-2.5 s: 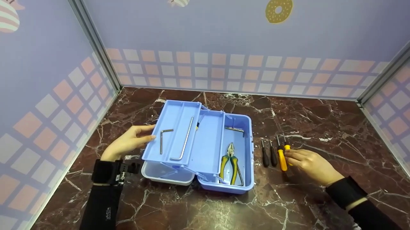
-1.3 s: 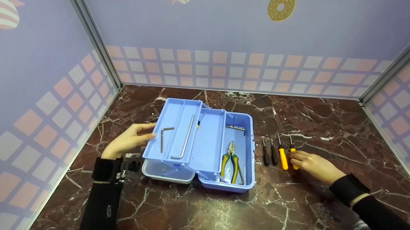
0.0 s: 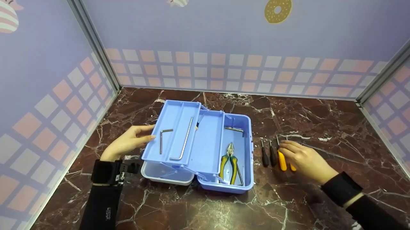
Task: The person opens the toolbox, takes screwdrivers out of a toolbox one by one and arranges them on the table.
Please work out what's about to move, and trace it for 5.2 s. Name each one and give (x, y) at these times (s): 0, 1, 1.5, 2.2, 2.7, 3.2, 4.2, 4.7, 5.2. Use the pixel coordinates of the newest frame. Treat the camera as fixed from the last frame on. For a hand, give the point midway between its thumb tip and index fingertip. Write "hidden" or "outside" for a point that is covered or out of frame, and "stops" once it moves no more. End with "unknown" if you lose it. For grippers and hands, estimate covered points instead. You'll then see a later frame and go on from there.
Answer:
left hand: (154, 129) (152, 128) (153, 136) (155, 146) (152, 143) (150, 136) (148, 139) (149, 142) (150, 145)
right hand: (279, 148) (247, 142) (245, 145) (246, 146) (245, 146) (244, 146) stops

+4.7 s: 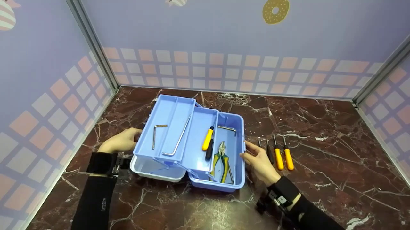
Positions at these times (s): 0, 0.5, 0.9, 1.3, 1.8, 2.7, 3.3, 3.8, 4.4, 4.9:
yellow-handled screwdriver: (209, 136) (209, 136) (209, 136) (209, 136) (209, 136) (209, 136) (205, 140) (203, 142) (202, 139) (198, 131)
left hand: (147, 141) (147, 144) (147, 143) (141, 117) (147, 126) stops
right hand: (240, 145) (238, 144) (238, 144) (237, 143) (242, 138) (215, 130) (203, 133) (201, 137) (199, 135) (197, 131)

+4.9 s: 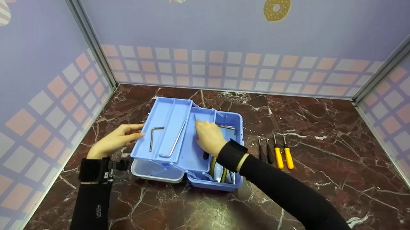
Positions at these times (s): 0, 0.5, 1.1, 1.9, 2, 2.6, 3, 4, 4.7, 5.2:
yellow-handled screwdriver: (197, 130) (197, 128) (208, 123) (236, 123) (239, 122) (271, 128) (286, 135) (298, 153) stops
right hand: (197, 130) (200, 127) (214, 121) (240, 123) (242, 125) (270, 130) (285, 137) (295, 155) (295, 160) (298, 151)

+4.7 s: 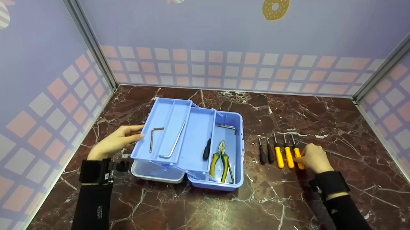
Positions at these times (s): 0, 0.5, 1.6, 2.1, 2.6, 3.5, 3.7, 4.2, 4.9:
black-handled screwdriver: (208, 147) (208, 147) (208, 147) (208, 147) (208, 147) (206, 154) (204, 155) (201, 155) (208, 144)
right hand: (295, 159) (299, 150) (267, 130) (239, 128) (207, 135) (200, 150) (200, 147) (199, 149) (205, 139)

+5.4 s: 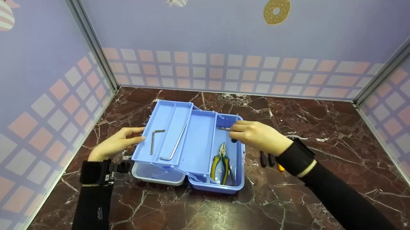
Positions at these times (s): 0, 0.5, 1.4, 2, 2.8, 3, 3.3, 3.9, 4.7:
black-handled screwdriver: (234, 137) (253, 141) (254, 151) (256, 155) stops
left hand: (145, 131) (146, 131) (146, 131) (146, 131) (145, 131) (146, 131) (145, 131) (142, 129) (143, 144)
right hand: (233, 132) (250, 146) (253, 159) (249, 138) (239, 142) stops

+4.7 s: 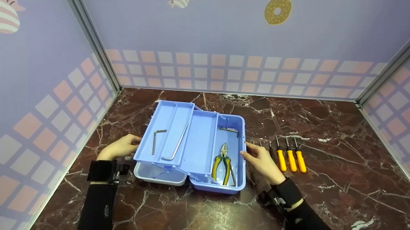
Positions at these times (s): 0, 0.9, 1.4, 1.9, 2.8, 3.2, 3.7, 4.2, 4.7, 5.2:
blue toolbox with white lid: (193, 148) (194, 146) (194, 146) (195, 146) (200, 143) (205, 143) (210, 144) (215, 145) (219, 148) (219, 149)
left hand: (145, 144) (145, 140) (144, 130) (146, 126) (158, 121) (168, 120) (186, 118) (205, 129) (203, 140) unknown
right hand: (238, 144) (238, 144) (240, 143) (243, 140) (246, 139) stops

